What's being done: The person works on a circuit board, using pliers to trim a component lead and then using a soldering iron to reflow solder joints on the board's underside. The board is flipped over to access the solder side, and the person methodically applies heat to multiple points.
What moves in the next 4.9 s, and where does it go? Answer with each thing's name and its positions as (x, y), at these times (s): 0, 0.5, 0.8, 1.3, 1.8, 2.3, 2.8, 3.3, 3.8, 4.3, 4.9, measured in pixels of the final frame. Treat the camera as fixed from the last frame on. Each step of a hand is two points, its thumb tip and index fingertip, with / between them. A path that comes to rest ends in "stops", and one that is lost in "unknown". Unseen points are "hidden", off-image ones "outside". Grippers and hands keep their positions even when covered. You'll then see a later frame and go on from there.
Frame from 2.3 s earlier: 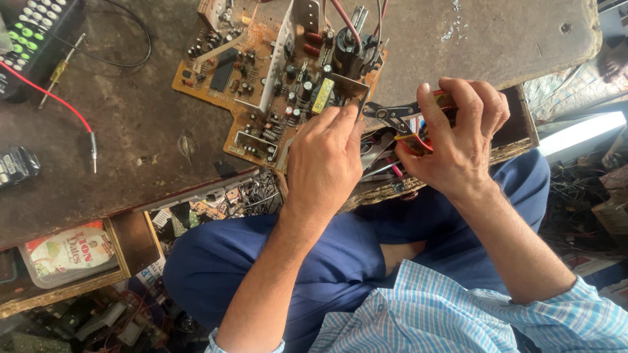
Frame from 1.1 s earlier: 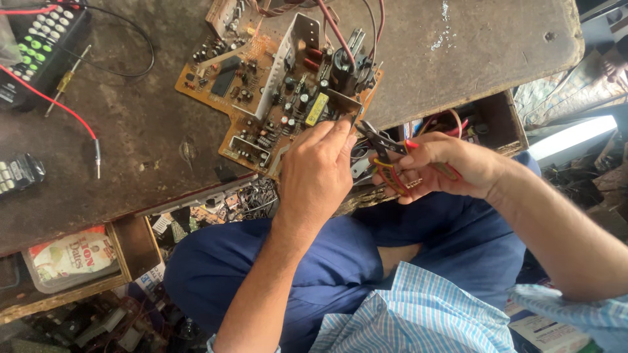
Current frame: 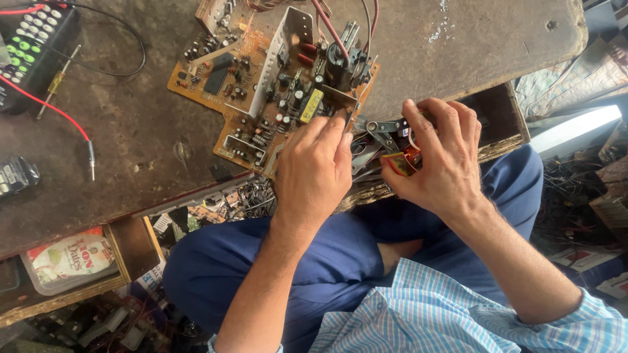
right hand: (388, 163)/(405, 104) (390, 161)/(406, 102) (390, 161)/(406, 104) (391, 161)/(408, 104) (393, 160)/(407, 102) (393, 165)/(400, 107) (401, 161)/(387, 159) (393, 160)/(414, 103) (390, 159)/(408, 100) stops

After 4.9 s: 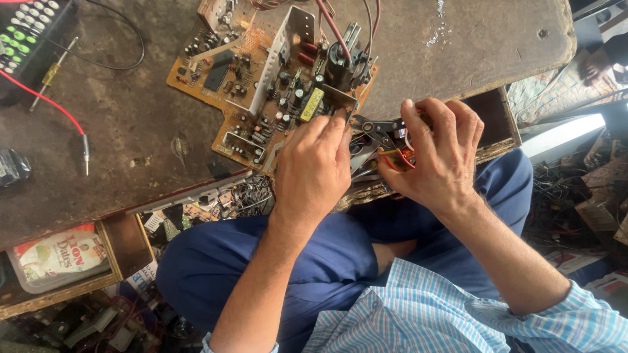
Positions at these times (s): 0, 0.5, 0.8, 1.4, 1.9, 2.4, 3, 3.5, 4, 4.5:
red and yellow handled pliers: (394, 137) (394, 138) (393, 138) (393, 144) (395, 149) (393, 151) (413, 165) (413, 173) (411, 198) (414, 137)
left hand: (348, 132)/(345, 112) (347, 134)/(344, 116) (346, 136)/(344, 116) (346, 139)/(344, 113) (346, 140)/(344, 114) (345, 139)/(344, 114) (346, 136)/(342, 119) (381, 171)/(372, 146) (404, 198)/(403, 194) (397, 184)/(373, 162)
right hand: (387, 157)/(405, 104) (387, 159)/(403, 104) (385, 159)/(398, 105) (383, 168)/(391, 117) (384, 177)/(383, 134) (391, 171)/(375, 153) (425, 197)/(422, 139) (428, 195)/(433, 145) (433, 217)/(434, 168) (444, 190)/(457, 152)

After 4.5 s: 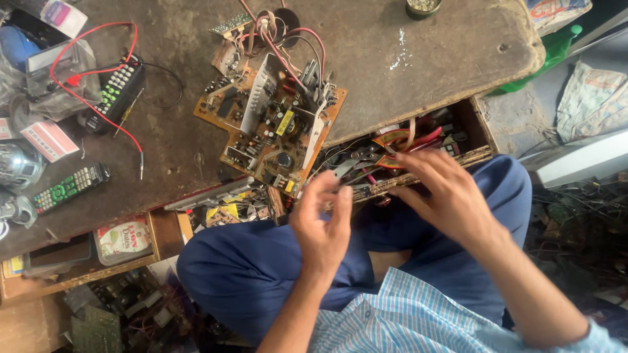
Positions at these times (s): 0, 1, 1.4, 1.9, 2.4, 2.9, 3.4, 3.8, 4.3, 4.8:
TV circuit board: (267, 116) (267, 107) (270, 107) (276, 111) (273, 111) (267, 97) (193, 3) (265, 87) (275, 84) (283, 75)
wooden tool drawer: (383, 160) (383, 160) (383, 160) (383, 160) (383, 160) (383, 160) (383, 160) (383, 160) (384, 151) (376, 132)
left hand: (347, 186)/(328, 168) (316, 148)/(297, 97) (320, 146)/(303, 97) (325, 150)/(305, 96) (331, 152)/(302, 98) (315, 131)/(298, 81) outside (212, 117)/(220, 96) (241, 132)/(246, 113) (271, 143)/(235, 119)
right hand: (395, 193)/(400, 157) (536, 212)/(537, 199) outside outside outside outside outside (407, 225)/(462, 187) (362, 191)/(435, 160) (338, 150)/(417, 116)

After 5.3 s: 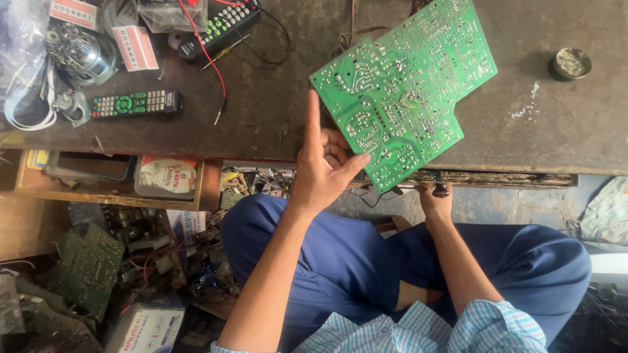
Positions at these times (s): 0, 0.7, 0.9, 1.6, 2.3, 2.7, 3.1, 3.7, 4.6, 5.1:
small yellow screwdriver: (224, 53) (224, 53) (224, 53) (224, 53) (228, 45) (374, 207) (405, 233) (436, 236) (450, 229) (438, 219)
left hand: (364, 155)/(307, 94) (347, 145)/(306, 82) (348, 142)/(310, 73) (222, 50)/(219, 9) (213, 62)/(211, 47) (370, 219)/(357, 223) (419, 267)/(412, 265) (352, 138)/(317, 107) unknown
right hand: (416, 165)/(430, 154) (439, 206)/(444, 185) (432, 206)/(439, 183) (460, 239)/(469, 221) (438, 253)/(441, 233) (427, 259)/(431, 229) (427, 264)/(424, 242) (441, 251)/(434, 238) (453, 246)/(451, 234) (442, 235)/(440, 221)

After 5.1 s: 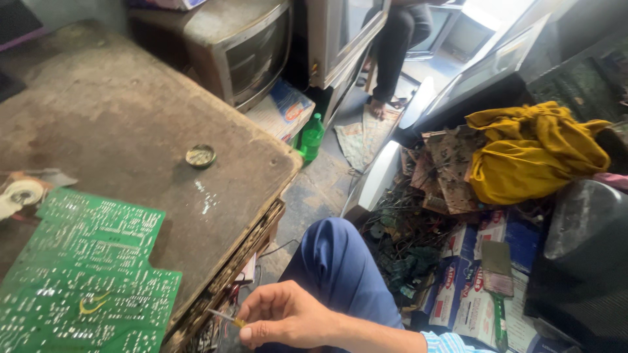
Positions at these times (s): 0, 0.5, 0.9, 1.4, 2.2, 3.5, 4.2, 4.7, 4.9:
TV circuit board: hidden (80, 295) (99, 276) (72, 284) (77, 281) (86, 285) stops
small yellow screwdriver: (238, 323) (196, 350) (183, 329) (117, 339) (116, 333) (217, 147) (211, 142) (209, 143) (204, 166)
right hand: (249, 333)/(241, 323) outside/(204, 351) (187, 338)/(178, 330) (116, 345)/(115, 337) (116, 341)/(114, 333) (219, 151)/(220, 146) (208, 145)/(206, 141) (210, 146)/(208, 143) (206, 167)/(202, 169)

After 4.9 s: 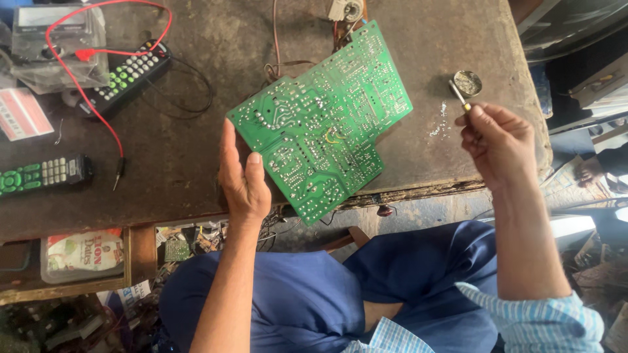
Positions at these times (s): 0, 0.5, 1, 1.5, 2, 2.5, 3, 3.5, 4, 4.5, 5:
small yellow screwdriver: (466, 106) (317, 174) (302, 170) (304, 175) (306, 174) (308, 172) (303, 177) (304, 183) (300, 182) (299, 179) (303, 169)
right hand: (475, 109)/(470, 108) (322, 181)/(322, 170) (306, 177)/(306, 168) (309, 182)/(309, 171) (311, 182)/(311, 170) (312, 179)/(311, 169) (310, 184)/(309, 174) (310, 188)/(309, 181) (307, 187)/(307, 180) (305, 185)/(305, 179) (304, 172)/(306, 165)

